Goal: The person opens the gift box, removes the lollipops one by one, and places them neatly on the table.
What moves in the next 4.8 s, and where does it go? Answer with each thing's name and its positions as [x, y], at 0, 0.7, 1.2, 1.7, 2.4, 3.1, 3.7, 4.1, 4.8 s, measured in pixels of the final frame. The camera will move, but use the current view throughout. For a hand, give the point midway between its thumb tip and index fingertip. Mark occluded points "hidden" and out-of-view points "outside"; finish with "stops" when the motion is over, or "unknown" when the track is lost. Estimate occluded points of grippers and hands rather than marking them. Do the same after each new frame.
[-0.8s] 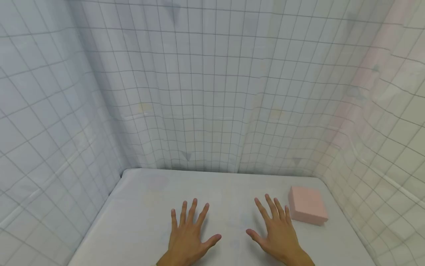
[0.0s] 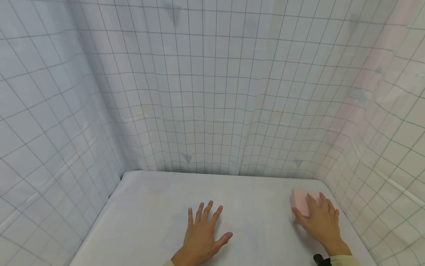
pink gift box lid: [306, 201] [304, 205] [283, 213] [258, 223] [232, 230] [228, 232] [228, 231] [228, 230] [226, 228]
pink gift box base: [294, 215] [294, 221] [275, 232] [254, 244] [232, 255] [230, 260] [230, 257] [231, 253] [228, 240]
left hand: [220, 219] [236, 220] [247, 225] [243, 229] [219, 236] [214, 238] [213, 237] stops
right hand: [292, 202] [293, 206] [271, 215] [249, 223] [225, 230] [227, 238] [229, 236] stops

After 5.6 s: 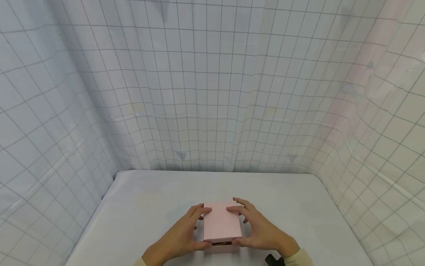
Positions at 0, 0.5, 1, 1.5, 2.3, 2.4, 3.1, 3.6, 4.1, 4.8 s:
pink gift box lid: [222, 220] [219, 215] [211, 208] [202, 202] [187, 196] [186, 196] [180, 196] [179, 197] [180, 201] [179, 201]
left hand: [206, 226] [203, 220] [195, 208] [185, 201] [166, 189] [166, 189] [161, 197] [161, 203] [163, 210] [188, 213]
right hand: [222, 224] [219, 216] [212, 207] [205, 198] [195, 197] [194, 198] [186, 203] [184, 209] [185, 215] [192, 210]

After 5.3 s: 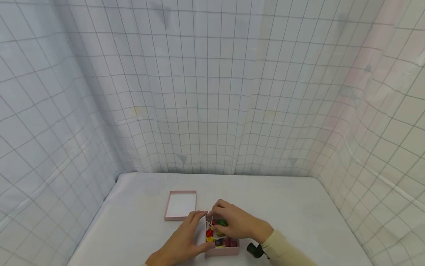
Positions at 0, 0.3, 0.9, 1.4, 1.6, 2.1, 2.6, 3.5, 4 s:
yellow and red lollipop: [210, 240] [210, 240] [210, 240] [209, 241] [209, 241] [210, 241] [212, 238] [223, 220] [235, 210]
right hand: [204, 222] [207, 232] [204, 243] [204, 242] [203, 243] [203, 242] [205, 240] [214, 221] [226, 212]

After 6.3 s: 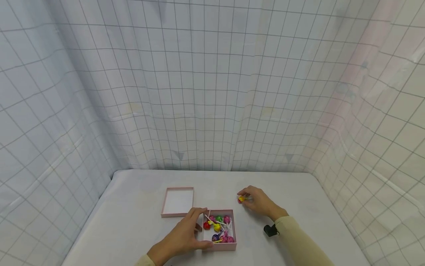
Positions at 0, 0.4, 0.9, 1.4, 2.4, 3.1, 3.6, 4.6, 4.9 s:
purple lollipop: [215, 238] [215, 238] [215, 238] [215, 238] hidden [215, 235] [216, 231] [219, 220] [221, 217]
right hand: [234, 199] [233, 199] [228, 204] [217, 214] [204, 241] [207, 242] [206, 238] [209, 222] [211, 218]

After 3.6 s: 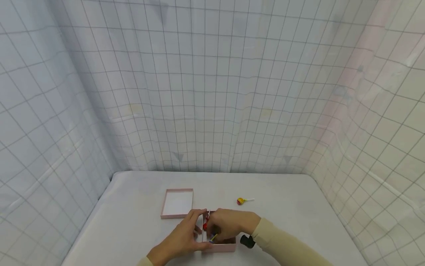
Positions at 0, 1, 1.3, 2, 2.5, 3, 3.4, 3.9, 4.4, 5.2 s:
purple lollipop: [215, 231] [218, 221] [220, 217] [230, 211] [237, 210] [240, 209] stops
right hand: [205, 239] [208, 223] [210, 219] [219, 214] [226, 211] [232, 209] [234, 211] stops

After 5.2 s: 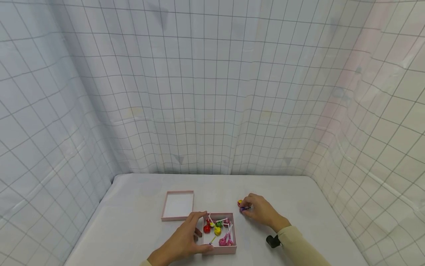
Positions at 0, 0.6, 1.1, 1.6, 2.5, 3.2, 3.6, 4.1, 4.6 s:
right hand: [236, 210] [236, 210] [234, 207] [227, 205] [211, 223] [204, 243] [202, 245] [203, 242] [206, 234]

